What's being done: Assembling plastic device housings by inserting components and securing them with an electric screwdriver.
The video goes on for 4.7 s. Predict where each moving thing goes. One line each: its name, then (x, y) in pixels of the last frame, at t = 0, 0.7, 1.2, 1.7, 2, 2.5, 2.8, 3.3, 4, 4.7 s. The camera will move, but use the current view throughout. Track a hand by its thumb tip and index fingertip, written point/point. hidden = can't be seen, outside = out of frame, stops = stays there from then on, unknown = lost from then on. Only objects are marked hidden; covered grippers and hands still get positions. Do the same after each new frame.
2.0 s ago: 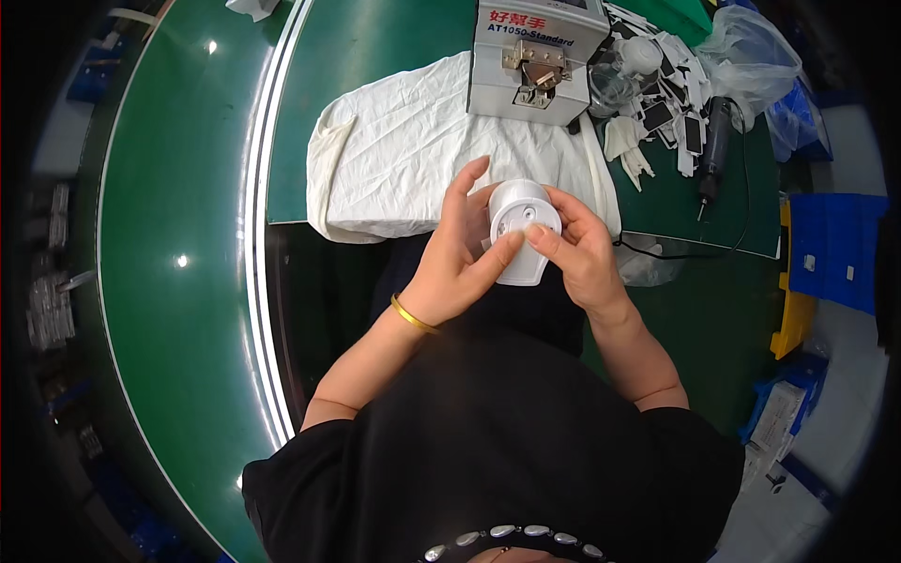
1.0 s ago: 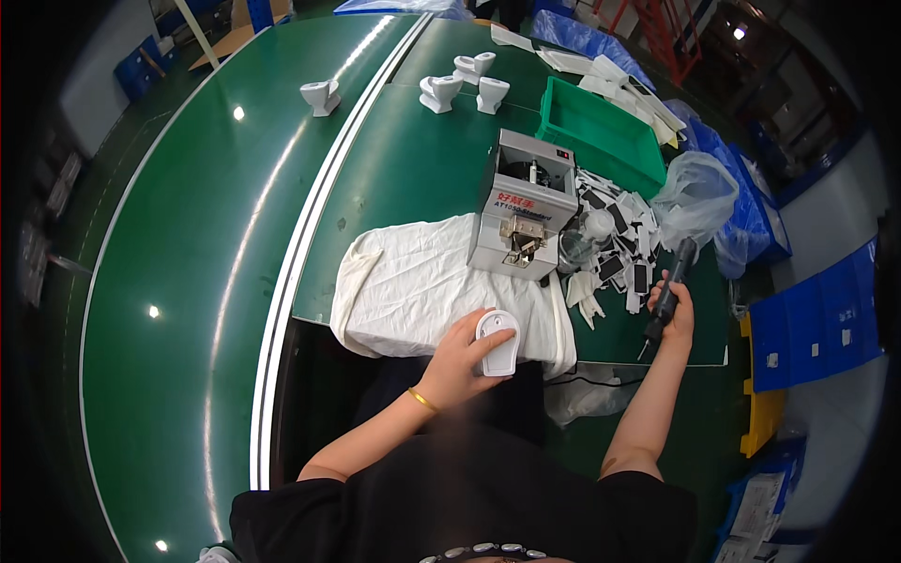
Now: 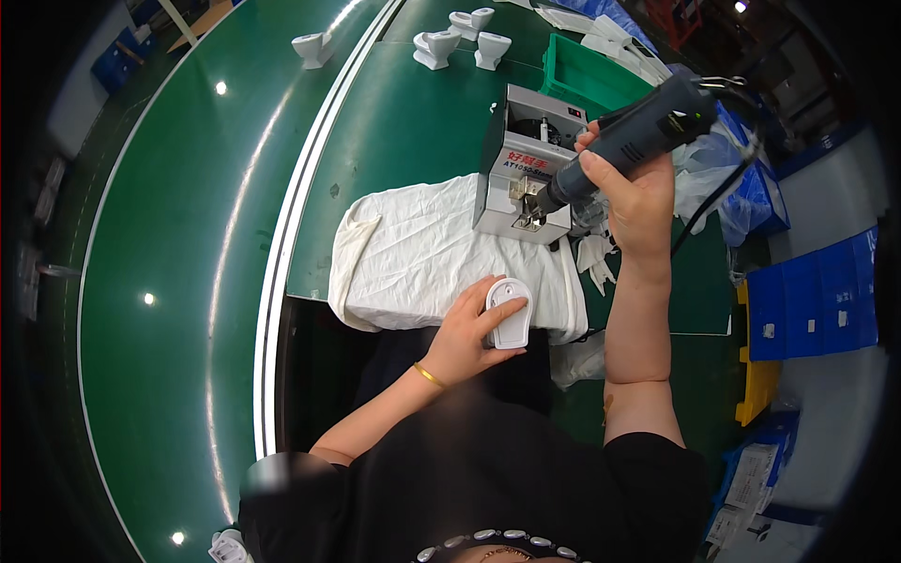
dark gray electric screwdriver: (629, 141) (612, 129) (619, 150) (628, 259) (616, 256) (598, 246) (599, 242) (604, 241) (629, 240) (692, 271)
right hand: (585, 158)/(608, 120) (562, 123)/(582, 99) (573, 134)/(588, 113) (577, 248)/(596, 200) (566, 248)/(587, 203) (542, 246)/(564, 203) (542, 244)/(566, 203) (532, 255)/(548, 210) (514, 253)/(540, 206) (677, 249)/(686, 255)

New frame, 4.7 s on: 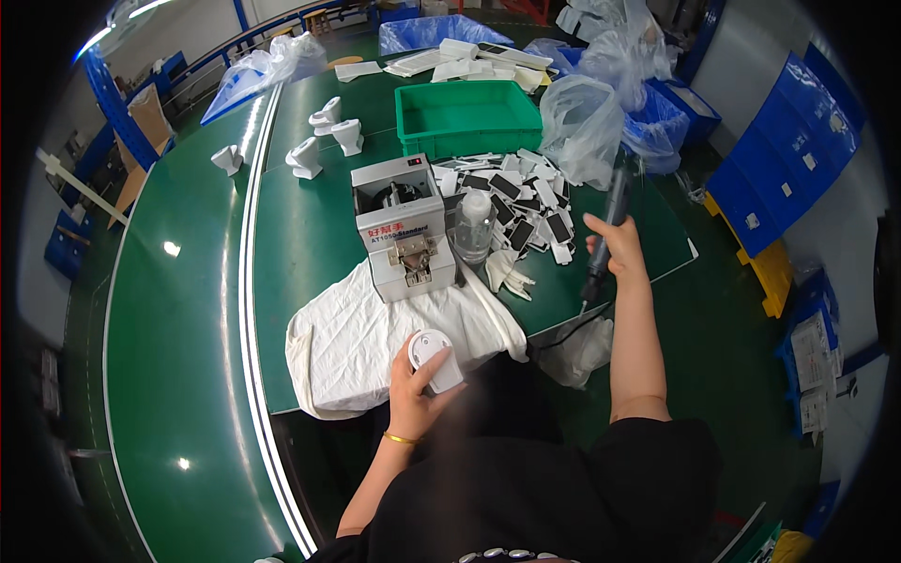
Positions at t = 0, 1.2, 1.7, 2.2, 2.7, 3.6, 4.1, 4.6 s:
white plastic toy toilet: (435, 360) (433, 365) (398, 373) (380, 367) (363, 357) (299, 263) (335, 168) (335, 168)
white plastic toy toilet: outside outside outside outside outside outside outside (226, 490)
dark gray electric screwdriver: (608, 228) (577, 212) (570, 231) stops
left hand: (458, 388)/(446, 352) (465, 390)/(423, 336) (449, 401)/(361, 337) (408, 388)/(339, 332) (373, 376)/(353, 343) (313, 283)/(301, 280) (336, 250)/(310, 239) (251, 495)/(208, 472)
right hand: (586, 216)/(602, 214) (569, 227)/(577, 210) (467, 328)/(457, 301) (449, 403)/(427, 359) (406, 375)/(393, 332) (407, 348)/(401, 335) (408, 351)/(402, 340) (414, 342)/(407, 331)

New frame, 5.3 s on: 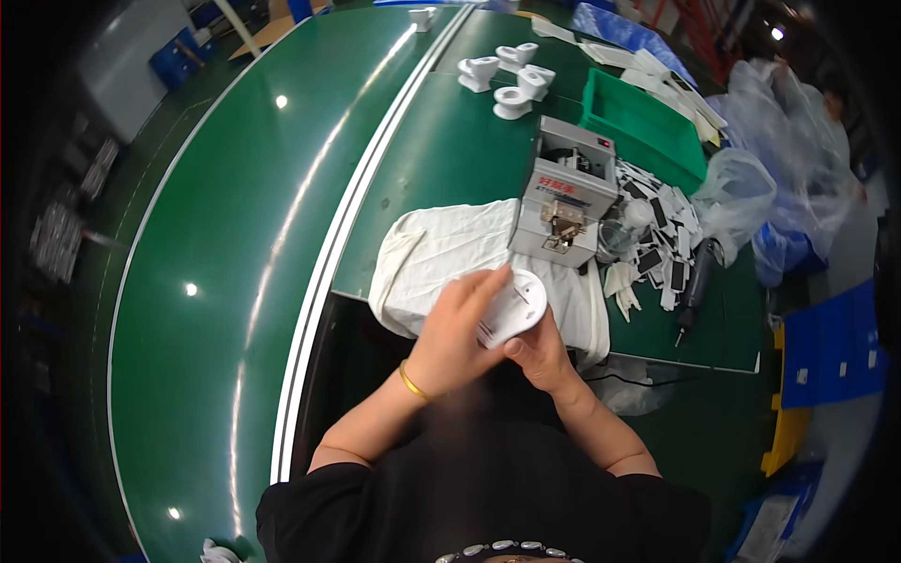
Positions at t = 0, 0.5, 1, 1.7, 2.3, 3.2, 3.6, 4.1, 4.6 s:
white plastic toy toilet: (512, 307) (545, 332) (561, 335) (544, 332) (542, 330) (541, 339) (538, 337) (552, 340) (544, 338)
small white battery cover: hidden hidden hidden (684, 260) (550, 338) (536, 352) (528, 359) (515, 359) (520, 357)
left hand: (509, 340)/(507, 269) (523, 384)/(532, 293) (528, 377)/(538, 301) (535, 379)/(521, 287) (542, 379)/(527, 288) (537, 382)/(526, 300) (525, 352)/(513, 287) (510, 351)/(505, 293) (514, 357)/(507, 291)
right hand: (509, 350)/(515, 284) (530, 355)/(514, 322) (672, 285)/(682, 283) (683, 274)/(697, 252) (553, 333)/(550, 314) (544, 340)/(551, 309) (539, 347)/(541, 312) (520, 350)/(526, 315) (526, 349)/(531, 313)

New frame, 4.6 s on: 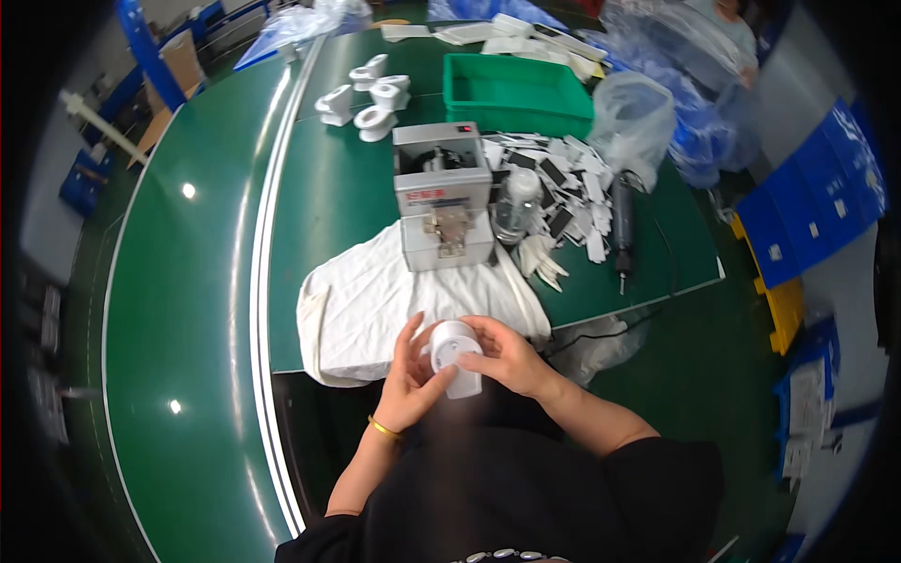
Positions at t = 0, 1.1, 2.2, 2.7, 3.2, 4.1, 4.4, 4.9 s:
dark gray electric screwdriver: (622, 227) (622, 227) (634, 239) (636, 242) (634, 241) (634, 243) (635, 243) (647, 257)
small white battery cover: (460, 370) (468, 351) (458, 346) stops
left hand: (453, 373)/(422, 313) (476, 381)/(458, 315) (472, 374)/(441, 312) (472, 372)/(441, 313) unknown
right hand: (461, 361)/(457, 322) (508, 311)/(506, 283) (638, 228)/(625, 221) (656, 222)/(627, 218) (656, 222)/(626, 219) unknown

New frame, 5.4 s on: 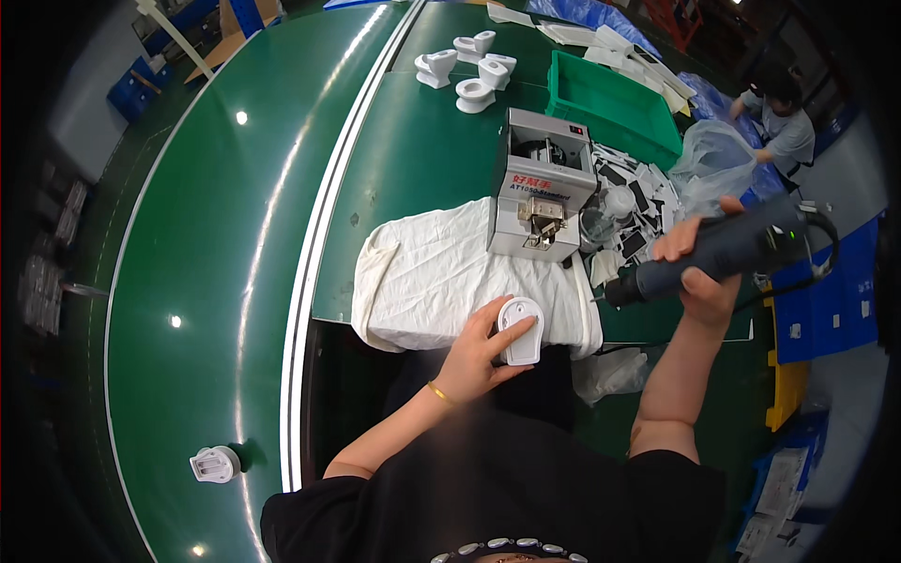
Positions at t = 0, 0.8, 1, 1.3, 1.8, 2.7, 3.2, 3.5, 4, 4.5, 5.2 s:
dark gray electric screwdriver: (711, 255) (663, 180) (638, 169) (599, 152) (593, 142) (629, 232) (611, 258) (605, 259) (601, 261) (596, 256) (705, 259)
right hand: (689, 279)/(718, 185) (638, 160)/(642, 125) (602, 155)/(615, 122) (555, 174)/(553, 131) (554, 152)/(563, 117) (582, 230)/(597, 183) (556, 265)/(574, 217) (547, 262)/(568, 225) (547, 269)/(568, 229) (529, 278)/(543, 235) (700, 231)/(698, 235)

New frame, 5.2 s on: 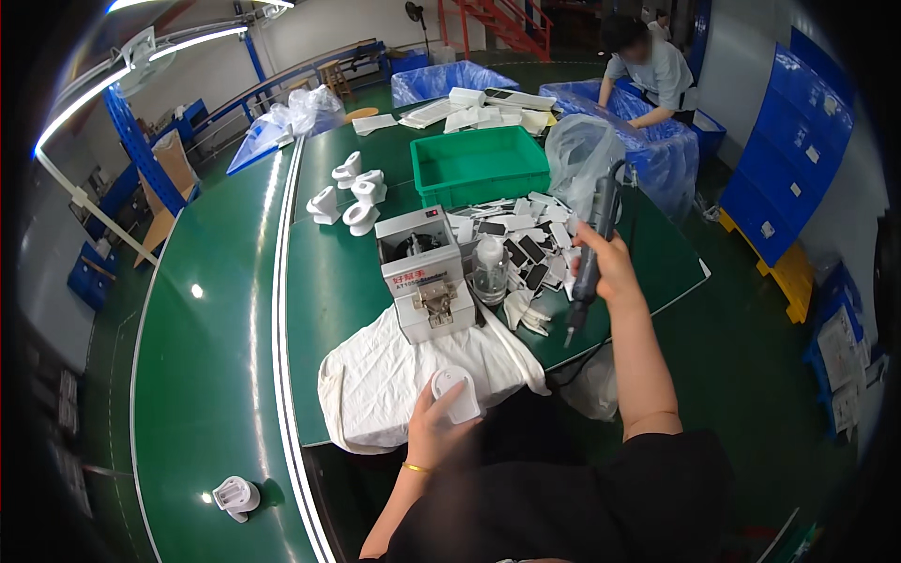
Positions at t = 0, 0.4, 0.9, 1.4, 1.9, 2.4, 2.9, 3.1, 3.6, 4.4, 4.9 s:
white plastic toy toilet: (455, 394) (455, 397) (457, 395) (437, 404) (406, 395) (358, 404) (252, 369) (248, 353) stops
white plastic toy toilet: (235, 497) (235, 497) (235, 497) (235, 497) (235, 497) (235, 497) (235, 497) (235, 497) (213, 435) (464, 395) (458, 396)
dark gray electric screwdriver: (594, 248) (614, 268) (614, 261) (604, 266) stops
small white battery cover: (458, 400) (459, 403) (464, 399) (426, 394) hidden hidden hidden hidden hidden hidden hidden
left hand: (476, 422)/(461, 386) (475, 424)/(463, 387) (478, 422)/(464, 384) (446, 417)/(425, 381) (407, 413)/(367, 387) (370, 417)/(344, 399) (266, 375)/(257, 379) (271, 381)/(247, 381) (247, 422)/(210, 417) (469, 407)/(426, 370) (484, 436)/(438, 363)
right hand: (578, 227)/(583, 230) (607, 252)/(613, 253) (613, 247)/(623, 243) (490, 363)/(484, 344) (437, 403)/(429, 369) (431, 407)/(421, 375) (435, 393)/(434, 381) (437, 393)/(435, 383) (437, 392)/(437, 382) (477, 414)/(475, 372) (495, 363)/(492, 342)

